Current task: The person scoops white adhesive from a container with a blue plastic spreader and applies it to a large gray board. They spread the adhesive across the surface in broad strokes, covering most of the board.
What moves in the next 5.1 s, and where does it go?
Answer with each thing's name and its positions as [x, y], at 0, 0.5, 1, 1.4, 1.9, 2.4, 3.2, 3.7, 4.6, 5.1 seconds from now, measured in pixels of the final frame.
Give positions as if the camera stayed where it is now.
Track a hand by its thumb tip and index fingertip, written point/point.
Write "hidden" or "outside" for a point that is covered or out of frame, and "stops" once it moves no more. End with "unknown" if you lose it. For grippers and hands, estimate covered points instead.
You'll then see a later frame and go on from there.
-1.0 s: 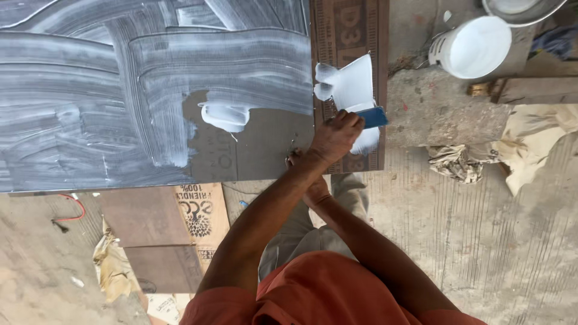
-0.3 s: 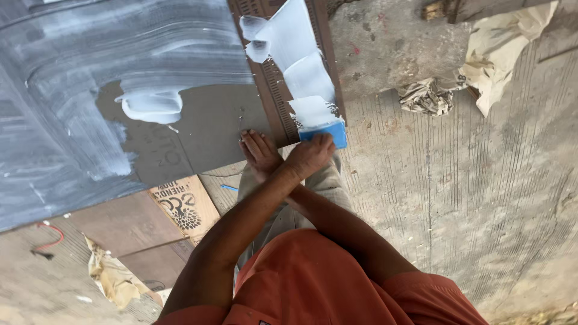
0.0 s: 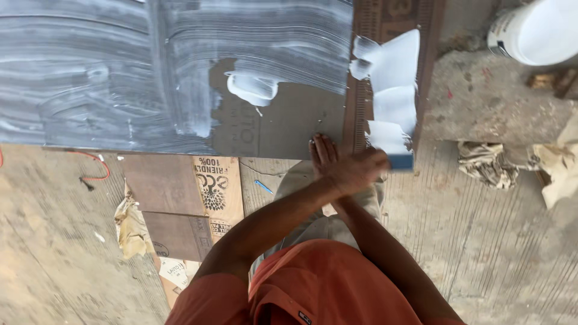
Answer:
blue plastic spreader: [397, 162] [223, 56] [228, 156] [211, 125] [198, 116] [192, 119] [262, 124] [249, 72] [337, 101] [285, 97]
left hand: [374, 167]/[379, 161] [210, 59]/[216, 51] [219, 157]/[224, 154] [201, 129]/[204, 127] [189, 122]/[192, 118] [191, 124]/[190, 122] [248, 120]/[252, 112] [246, 79]/[249, 76] [338, 118]/[334, 114] [276, 101]/[280, 94]

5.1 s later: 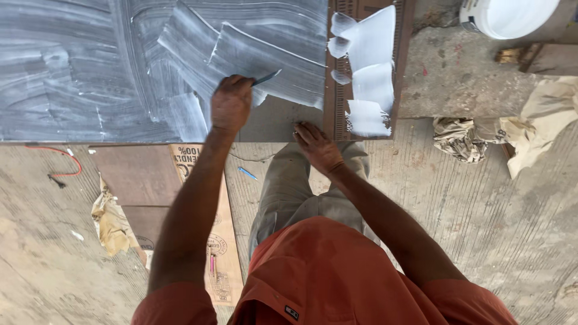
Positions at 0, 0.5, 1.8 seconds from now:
blue plastic spreader: [263, 79] [244, 150] [254, 88]
left hand: [254, 83]/[258, 76] [238, 152]/[243, 143] [241, 98]/[244, 93]
right hand: [297, 138]/[289, 124] [300, 137]/[292, 124] [287, 121]/[290, 119]

